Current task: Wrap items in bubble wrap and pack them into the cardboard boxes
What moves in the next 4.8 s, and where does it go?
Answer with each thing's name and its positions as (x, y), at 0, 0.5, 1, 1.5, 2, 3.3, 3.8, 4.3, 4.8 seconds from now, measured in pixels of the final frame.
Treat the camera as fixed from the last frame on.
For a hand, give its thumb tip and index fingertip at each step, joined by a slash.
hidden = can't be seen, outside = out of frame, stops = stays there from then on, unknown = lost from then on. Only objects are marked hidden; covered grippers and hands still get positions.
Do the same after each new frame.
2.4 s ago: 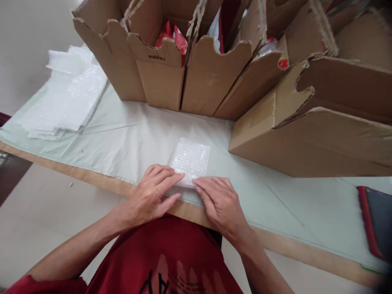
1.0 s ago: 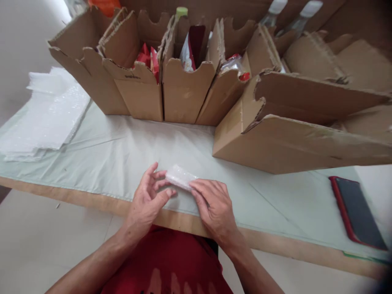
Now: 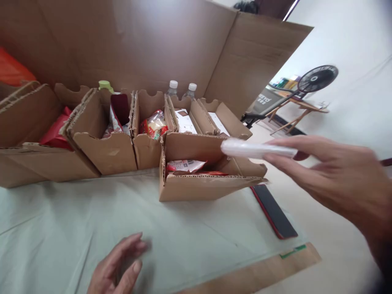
bubble wrap sheet: (258, 149) (228, 158) (212, 162) (218, 178) (209, 165) (228, 215) (223, 217) stops
cardboard box with snack packets: (208, 173) (208, 173) (208, 173) (210, 185) (201, 170) (197, 216) (177, 205) (176, 204) (174, 202)
phone in red case: (274, 211) (274, 211) (274, 211) (274, 211) (274, 211) (274, 211) (272, 207) (287, 222) (292, 235)
right hand: (267, 155)/(263, 150) (215, 164)/(215, 167) (264, 182)/(265, 169) (232, 216)/(228, 195) (217, 213)/(220, 182) unknown

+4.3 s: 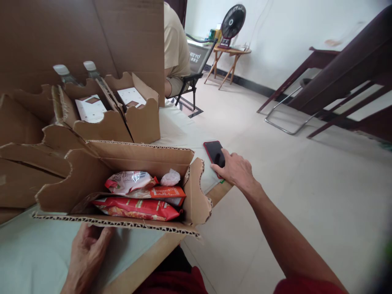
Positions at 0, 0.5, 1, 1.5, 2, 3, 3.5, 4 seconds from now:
bubble wrap sheet: (170, 177) (170, 177) (170, 177) (170, 177) (186, 171) hidden hidden hidden
cardboard box with snack packets: (126, 189) (123, 189) (122, 188) (129, 192) (170, 189) (203, 129) (182, 102) (163, 96)
phone in red case: (216, 155) (215, 162) (216, 168) (217, 166) (212, 163) stops
left hand: (112, 220)/(106, 223) (115, 219)/(104, 223) (116, 219)/(105, 223) (109, 221)/(100, 225) (128, 208)/(122, 195) (174, 153)/(164, 129) (166, 187)/(172, 162) unknown
right hand: (212, 162)/(220, 153) (226, 170)/(210, 157) (224, 172)/(205, 164) (227, 182)/(207, 166) (188, 210)/(187, 200) (209, 153)/(219, 137) (183, 123)/(205, 101) (159, 119)/(179, 96)

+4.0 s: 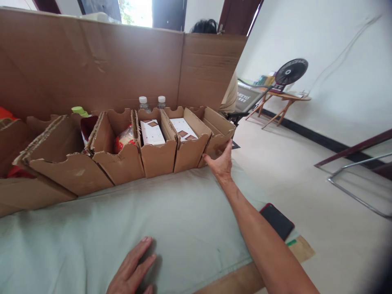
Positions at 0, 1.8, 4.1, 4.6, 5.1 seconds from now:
cardboard box with snack packets: (216, 135) (181, 141) stops
cardboard box with white carton: (187, 139) (158, 215) (131, 172) stops
right hand: (203, 153)/(230, 137) (188, 264)/(194, 236) unknown

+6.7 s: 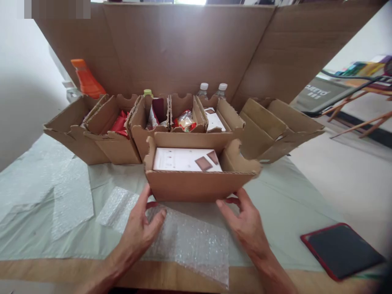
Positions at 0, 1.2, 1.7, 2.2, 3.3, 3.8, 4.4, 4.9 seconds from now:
cardboard box with white carton: (196, 169) (237, 165) stops
bubble wrap sheet: (171, 234) (170, 233) (163, 217) (166, 201) (170, 212) (170, 225) (166, 224) (199, 249)
left hand: (161, 207)/(156, 180) (154, 165)/(157, 156) (145, 288)/(158, 243) (157, 222)/(158, 197) (156, 233)/(163, 218) (156, 239)/(163, 220) (149, 241)/(142, 210) (169, 252)/(165, 210)
right hand: (219, 197)/(224, 186) (198, 276)/(195, 255) (195, 255)/(184, 246) (181, 244)/(172, 235) (181, 233)/(176, 224) (182, 238)/(177, 226) (177, 231)/(172, 221) (220, 247)/(214, 236)

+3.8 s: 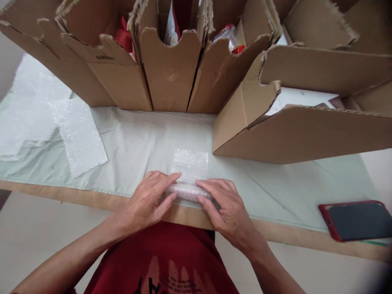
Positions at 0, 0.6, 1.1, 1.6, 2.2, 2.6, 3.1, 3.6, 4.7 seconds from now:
cardboard box with white carton: (297, 113) (297, 113) (297, 113) (297, 113) (297, 113) (308, 126) (198, 128) (363, 190) outside
bubble wrap sheet: (189, 180) (185, 179) (223, 208) outside outside outside (333, 107) outside outside
left hand: (173, 190)/(181, 174) (167, 191)/(158, 163) (189, 205)/(184, 165) (196, 200)/(205, 185) (192, 200)/(201, 190) (262, 155)/(240, 106) (165, 174)/(142, 140) (236, 194)/(240, 147) (264, 190)/(284, 153)
right hand: (201, 193)/(196, 182) (197, 186)/(191, 177) (256, 212)/(247, 200) outside outside (361, 145)/(365, 125) (269, 169)/(291, 123) (355, 231)/(366, 212) unknown

